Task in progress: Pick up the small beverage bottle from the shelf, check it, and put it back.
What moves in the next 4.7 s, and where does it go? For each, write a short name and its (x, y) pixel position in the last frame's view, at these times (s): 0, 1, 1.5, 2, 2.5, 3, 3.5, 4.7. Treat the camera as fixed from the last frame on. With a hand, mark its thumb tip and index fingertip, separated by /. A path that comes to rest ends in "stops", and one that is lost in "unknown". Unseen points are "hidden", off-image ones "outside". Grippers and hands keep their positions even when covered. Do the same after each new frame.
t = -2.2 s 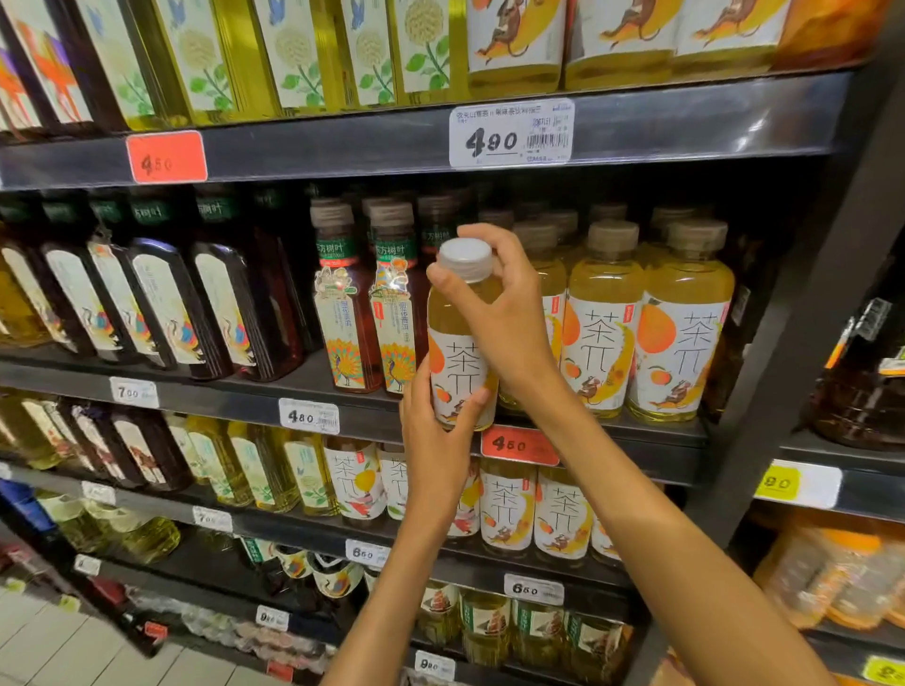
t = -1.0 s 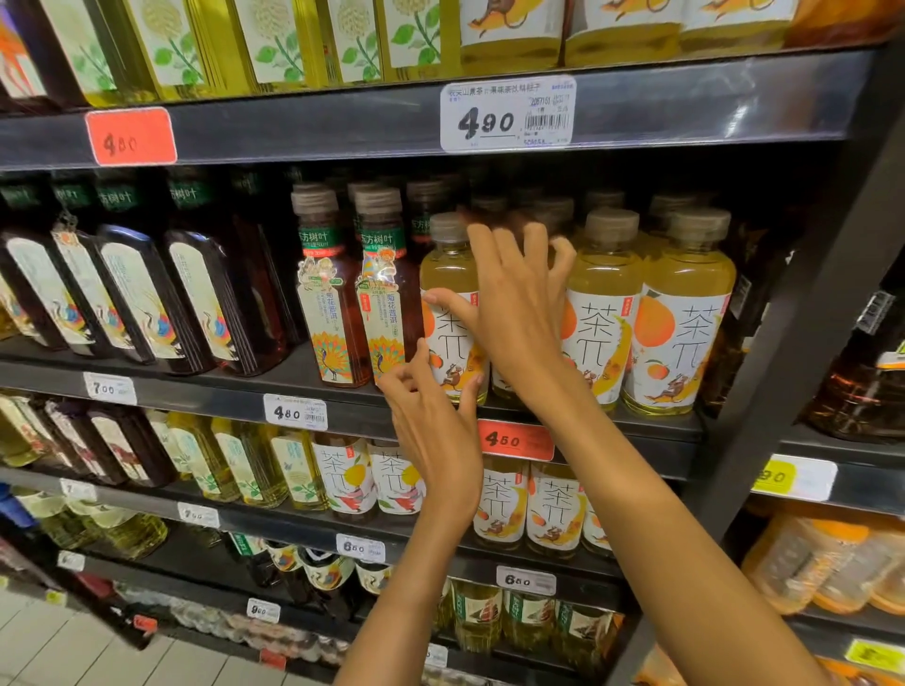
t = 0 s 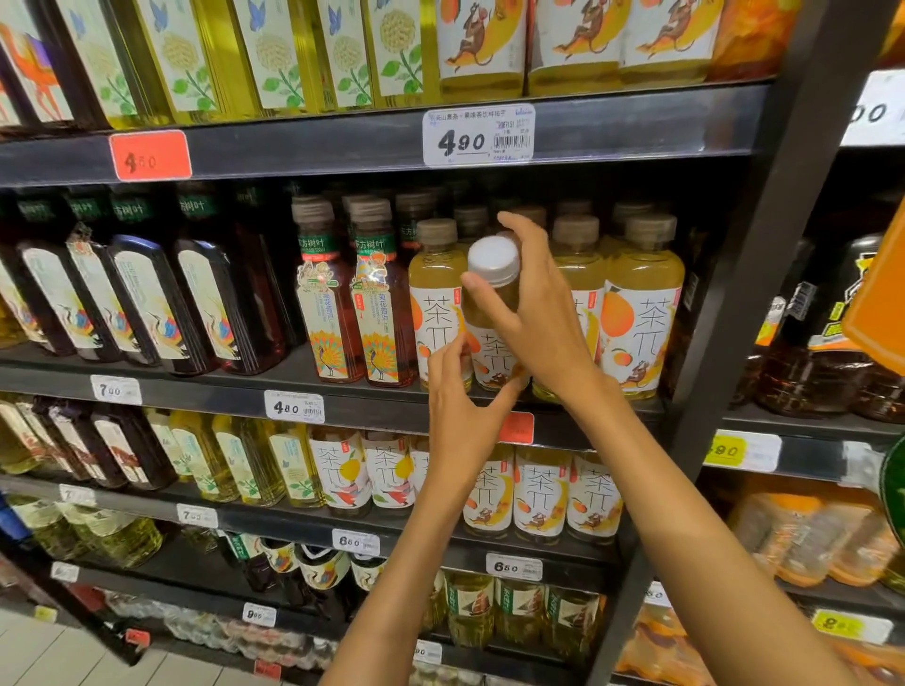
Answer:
yellow peach tea bottle with white label: (495, 318) (532, 511) (547, 554) (573, 551) (573, 535) (560, 519) (557, 518) (549, 517)
left hand: (518, 376)/(472, 331) (533, 479)/(554, 459) (516, 487)/(583, 500) (496, 483)/(595, 532) (487, 476)/(557, 474) (481, 474)/(551, 473) (499, 488)/(598, 516) (566, 537)/(613, 604)
right hand: (465, 275)/(493, 227) (541, 318)/(495, 340) (570, 352)/(500, 363) (572, 332)/(527, 352) (560, 303)/(519, 337) (555, 307)/(527, 332) (548, 309)/(508, 328) (526, 367)/(509, 387)

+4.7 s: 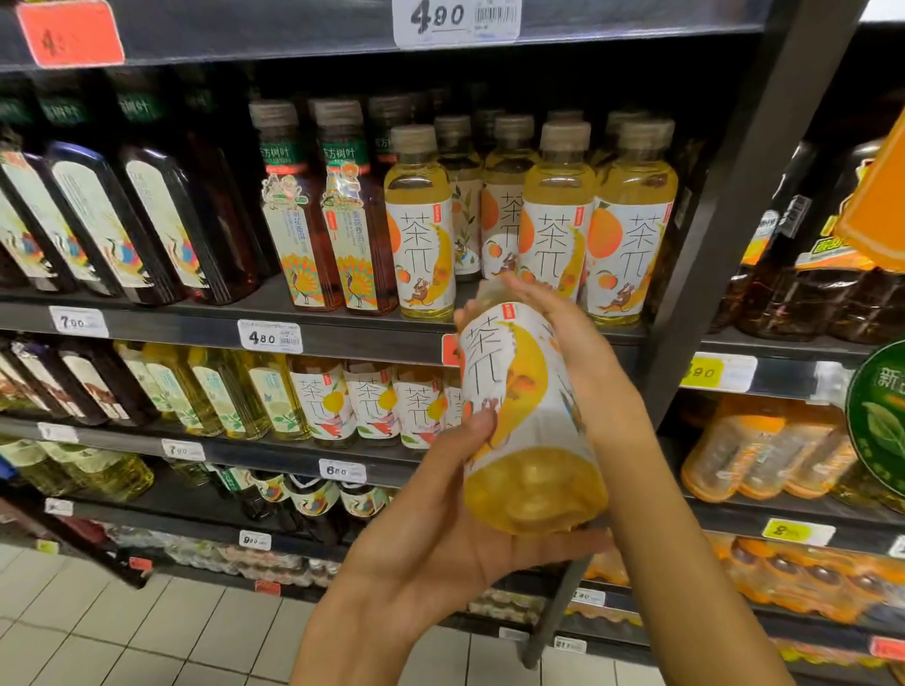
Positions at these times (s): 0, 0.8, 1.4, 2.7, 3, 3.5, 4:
yellow peach tea bottle with white label: (523, 403) (505, 355) (488, 391) (507, 391) (513, 413) (502, 397) (519, 393)
left hand: (543, 445)/(586, 499) (517, 432)/(479, 359) (512, 416)/(468, 348) (470, 390)/(517, 380) (467, 395)/(544, 411) (453, 389)/(527, 388) (497, 420)/(511, 392)
right hand: (508, 285)/(491, 306) (516, 251)/(505, 222) (497, 425)/(468, 320) (495, 252)/(477, 266) (528, 246)/(474, 271) (516, 249)/(480, 268) (527, 237)/(501, 254)

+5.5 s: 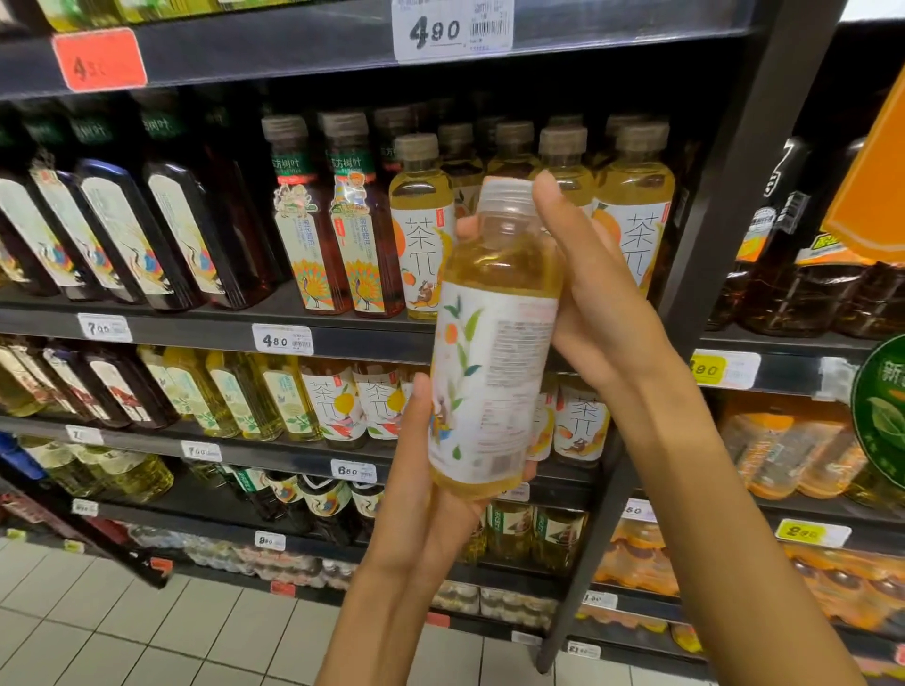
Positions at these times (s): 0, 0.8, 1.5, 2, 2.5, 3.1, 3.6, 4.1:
yellow peach tea bottle with white label: (493, 347) (488, 363) (497, 293) (492, 249) (491, 241) (487, 226) stops
yellow peach tea bottle with white label: (566, 191) (566, 191) (566, 191) (566, 191) (566, 191) (566, 191) (551, 180) (561, 250)
left hand: (435, 380)/(501, 371) (458, 388)/(512, 380) (523, 373)/(477, 308) (515, 316)/(460, 265) (513, 304)/(452, 268) (496, 311)/(459, 284) (554, 312)/(521, 256) (567, 347)/(545, 296)
right hand: (524, 191)/(477, 198) (499, 225)/(473, 230) (509, 180)/(493, 174) (473, 188)/(482, 143) (474, 164)/(499, 132) (496, 191)/(519, 144) (523, 159)/(545, 132) (588, 154)/(566, 162)

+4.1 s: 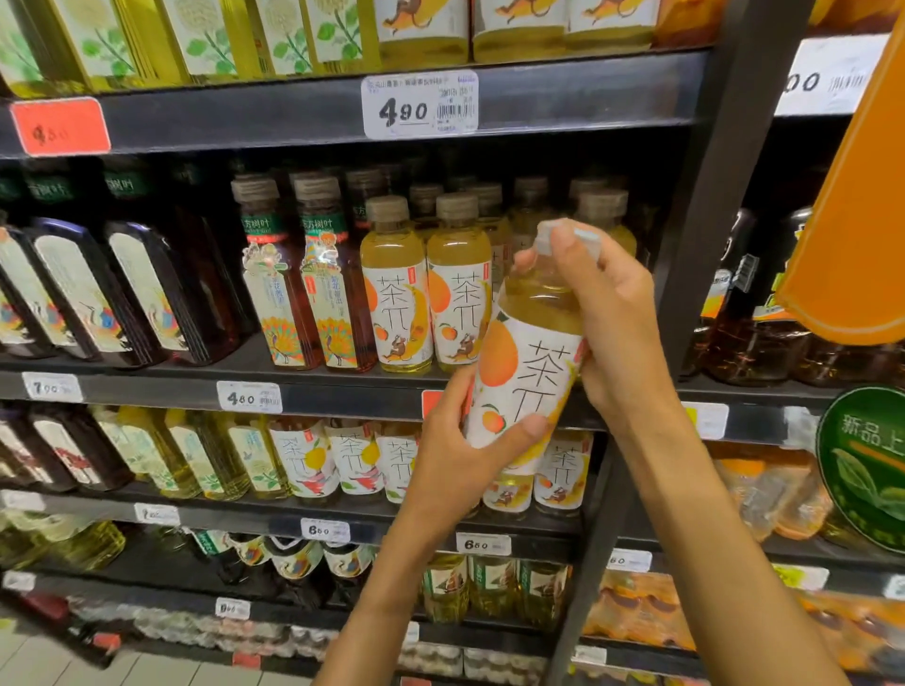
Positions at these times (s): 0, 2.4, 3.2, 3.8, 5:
yellow peach tea bottle with white label: (530, 354) (521, 491) (491, 484) (502, 505) (511, 494)
left hand: (542, 414)/(518, 358) (499, 514)/(536, 472) (531, 505)/(470, 411) (531, 559)/(524, 496) (480, 464)/(570, 494)
right hand: (554, 229)/(533, 233) (516, 302)/(492, 300) (485, 487)/(465, 418) (495, 352)/(470, 354) (523, 316)/(465, 336)

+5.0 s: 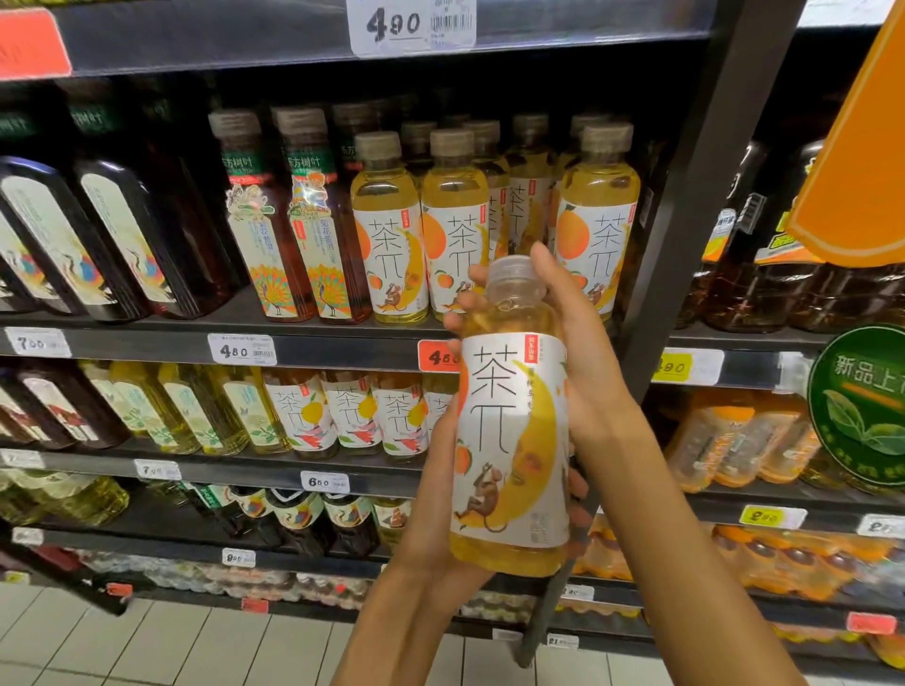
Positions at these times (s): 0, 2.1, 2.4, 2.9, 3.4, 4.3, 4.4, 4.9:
yellow peach tea bottle with white label: (512, 421) (512, 412) (512, 408) (519, 381) (527, 397) (506, 369) (502, 367) (503, 384)
left hand: (478, 404)/(568, 432) (508, 406)/(565, 411) (490, 408)/(571, 425) (547, 468)/(513, 395) (546, 503)/(526, 415) (522, 446)/(497, 386) (500, 415)/(489, 377) (474, 400)/(508, 391)
right hand: (524, 253)/(463, 276) (506, 299)/(468, 320) (525, 268)/(477, 278) (542, 242)/(524, 229) (538, 272)/(465, 270) (510, 258)/(487, 259) (510, 252)/(485, 258) (509, 252)/(472, 268)

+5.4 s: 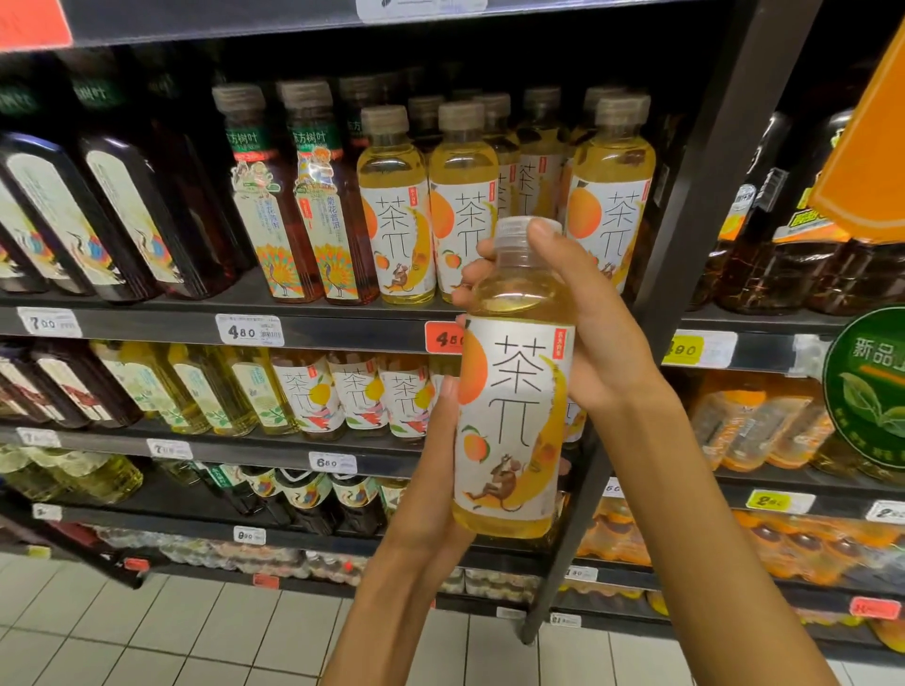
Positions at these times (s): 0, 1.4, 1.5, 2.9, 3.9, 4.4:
yellow peach tea bottle with white label: (513, 385) (523, 407) (525, 403) (503, 370) (503, 383) (523, 369)
left hand: (459, 389)/(531, 377) (471, 385)/(535, 379) (477, 386)/(551, 391) (468, 388)/(507, 375) (451, 391)/(502, 368) (496, 396)/(526, 373)
right hand: (522, 228)/(477, 246) (513, 248)/(485, 259) (524, 233)/(488, 252) (503, 227)/(475, 245) (513, 229)/(477, 233) (539, 219)/(496, 234)

